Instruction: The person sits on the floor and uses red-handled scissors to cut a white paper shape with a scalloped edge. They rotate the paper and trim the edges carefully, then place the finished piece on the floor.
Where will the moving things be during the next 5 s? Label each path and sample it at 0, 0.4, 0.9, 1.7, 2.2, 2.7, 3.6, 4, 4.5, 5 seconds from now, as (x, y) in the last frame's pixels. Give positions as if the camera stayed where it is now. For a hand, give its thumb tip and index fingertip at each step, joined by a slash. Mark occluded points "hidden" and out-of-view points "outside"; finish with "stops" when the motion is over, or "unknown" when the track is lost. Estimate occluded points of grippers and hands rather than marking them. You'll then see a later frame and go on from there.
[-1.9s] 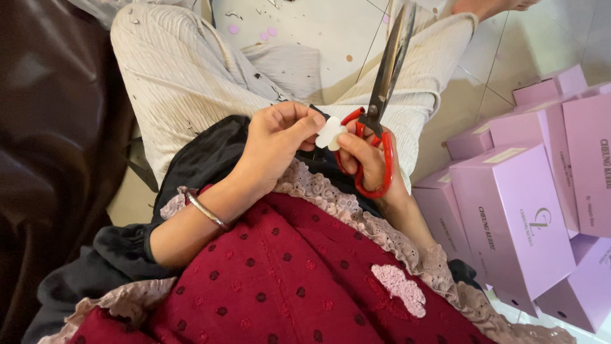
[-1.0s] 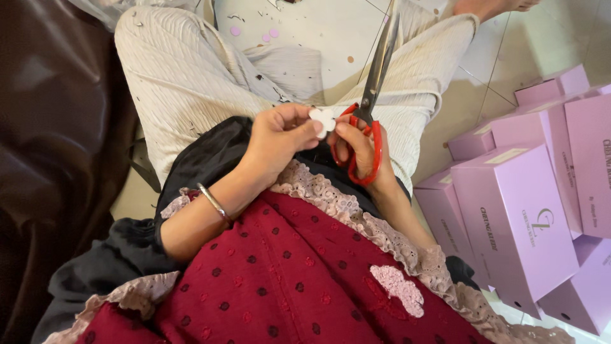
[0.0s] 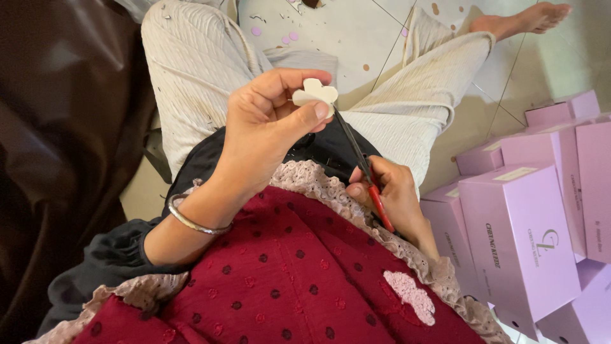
red-handled scissors: (365, 169) (362, 165) (362, 166) (365, 168) (371, 173) (379, 175) (394, 186) stops
white paper flower cutout: (316, 97) (312, 94) (310, 95) (313, 103) (320, 121) (324, 129) (344, 149) (348, 150) stops
left hand: (322, 108)/(325, 81) (321, 107)/(321, 77) (318, 107)/(319, 77) (321, 113)/(321, 87) (331, 129)/(330, 106) (335, 137)/(335, 119) (353, 156)/(353, 138) (356, 159)/(358, 140) stops
right hand: (348, 190)/(356, 184) (342, 185)/(353, 182) (342, 188)/(354, 187) (347, 195)/(356, 180) (352, 206)/(362, 180) (362, 211)/(372, 180) (378, 217)/(386, 191) (379, 219)/(385, 193) (378, 216)/(387, 193) (379, 212)/(394, 187)

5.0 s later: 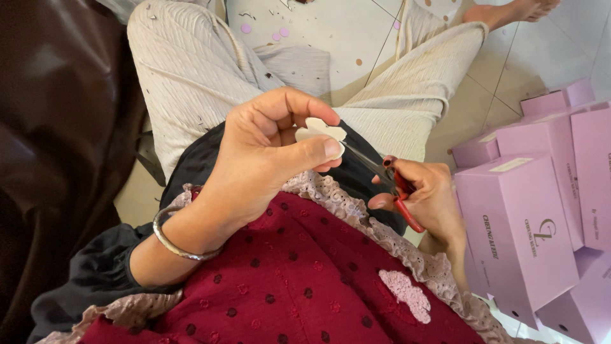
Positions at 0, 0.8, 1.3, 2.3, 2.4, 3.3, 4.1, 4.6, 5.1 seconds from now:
red-handled scissors: (387, 176) (386, 173) (388, 177) (447, 137) (460, 127) (433, 116) (424, 96) (434, 82) (432, 92)
white paper flower cutout: (321, 137) (335, 140) (335, 143) (345, 140) (356, 135) (368, 130) (363, 117) (359, 111) (362, 112)
left hand: (332, 144)/(331, 122) (342, 136)/(330, 117) (341, 137)/(342, 119) (348, 140)/(355, 123) (365, 139)/(377, 122) (382, 136)/(389, 122) (339, 89)/(353, 75) (352, 114)/(351, 103) (358, 112)/(357, 102)
right hand: (368, 205)/(383, 177) (368, 218)/(373, 177) (370, 224)/(371, 185) (415, 166)/(401, 151) (419, 160)/(401, 142) (389, 140)/(383, 139) (380, 113)/(373, 122) (388, 99)/(374, 102) (383, 110)/(373, 115)

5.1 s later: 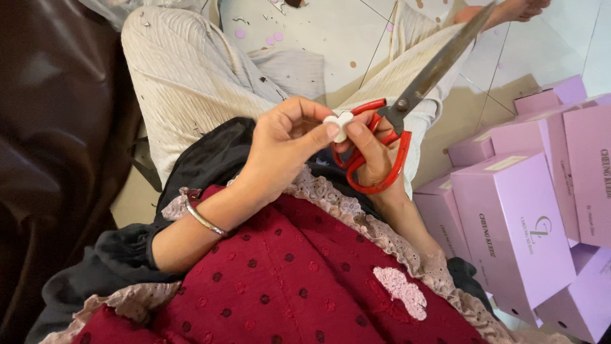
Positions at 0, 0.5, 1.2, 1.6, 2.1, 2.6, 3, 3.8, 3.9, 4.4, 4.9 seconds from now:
red-handled scissors: (401, 106) (369, 124) (356, 152) (354, 145) (355, 141) (353, 142) (353, 139) (349, 143) (349, 143) (347, 139) (383, 104)
white paper flower cutout: (338, 126) (325, 126) (324, 133) (319, 131) (312, 128) (314, 130) (309, 130) (303, 135) (302, 135) (301, 133) (331, 128)
left hand: (333, 127)/(332, 117) (322, 120)/(328, 106) (319, 124)/(322, 113) (312, 119)/(314, 111) (308, 116)/(312, 107) (308, 117)/(312, 113) (304, 117)/(308, 113) (302, 125)/(305, 115) (301, 124)/(305, 117) (300, 121)/(305, 120) (321, 120)/(321, 116)
right hand: (357, 123)/(349, 127) (358, 149)/(346, 143) (331, 193)/(347, 153) (323, 190)/(353, 139) (324, 172)/(361, 137) (322, 171)/(359, 142) (321, 170)/(362, 139) (321, 169)/(358, 144) (321, 168)/(359, 146) (320, 164)/(364, 148) (346, 132)/(347, 129)

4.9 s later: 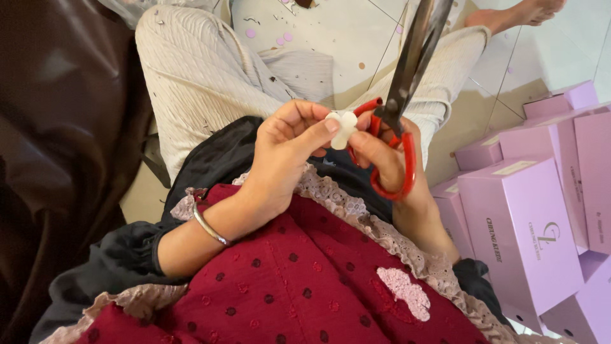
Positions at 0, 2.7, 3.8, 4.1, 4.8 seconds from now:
red-handled scissors: (393, 104) (399, 142) (399, 115) (510, 106) (482, 169)
white paper square with drawn flower outline: hidden hidden (371, 26) (421, 69) (493, 114)
left hand: (330, 121)/(331, 116) outside (358, 24)/(369, 23) (412, 77)/(419, 53) (502, 144)/(505, 138)
right hand: (356, 132)/(357, 129) (382, 148)/(373, 153) (379, 127)/(368, 130) (447, 135)/(423, 122) (469, 237)/(434, 160)

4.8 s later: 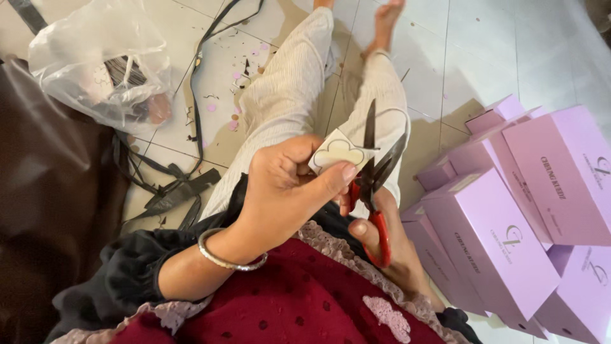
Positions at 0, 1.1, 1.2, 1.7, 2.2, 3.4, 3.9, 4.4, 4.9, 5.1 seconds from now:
red-handled scissors: (367, 183) (365, 199) (367, 197) (365, 204) (365, 206) (370, 213) (371, 212) (374, 216) (380, 216) (380, 216)
white paper square with drawn flower outline: (340, 156) (338, 165) (342, 164) (344, 171) (343, 174) (344, 180) (345, 179) (345, 187) stops
left hand: (347, 170)/(351, 166) (351, 174)/(348, 174) (353, 175)/(348, 172) (359, 180)/(350, 178) (358, 183)/(345, 183) (357, 190)/(350, 186) (358, 187)/(350, 177) (355, 195)/(341, 192) (357, 190)/(348, 180) (357, 192)/(345, 180)
right hand: (357, 225)/(346, 182) (372, 248)/(339, 213) (371, 250)/(338, 209) (371, 256)/(340, 216) (377, 256)/(349, 226) (388, 258)/(368, 234) (397, 261)/(372, 235) (401, 268)/(365, 233) (411, 264)/(383, 234) (412, 265)/(385, 234)

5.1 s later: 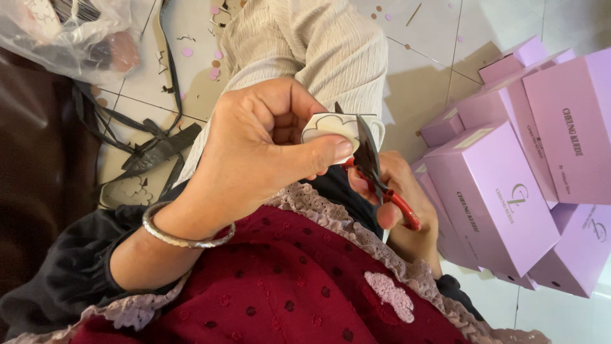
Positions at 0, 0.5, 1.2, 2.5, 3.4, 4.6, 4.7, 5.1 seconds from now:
red-handled scissors: (370, 172) (370, 171) (373, 173) (358, 168) (351, 165) (350, 169) stops
white paper square with drawn flower outline: (331, 136) (330, 140) (329, 147) (346, 124) (346, 123) (348, 131) stops
left hand: (343, 144)/(329, 130) (338, 148)/(317, 116) (334, 158)/(321, 114) (349, 134)/(333, 132) (348, 133)/(332, 128) (349, 130)/(341, 114) (348, 130)/(341, 114) (351, 130)/(345, 120)
right hand: (402, 226)/(376, 192) (402, 221)/(375, 189) (393, 218)/(374, 181) (356, 168)/(335, 176) (325, 195)/(326, 183) (323, 171)/(327, 180) (324, 171)/(328, 178) (334, 150)/(329, 154)

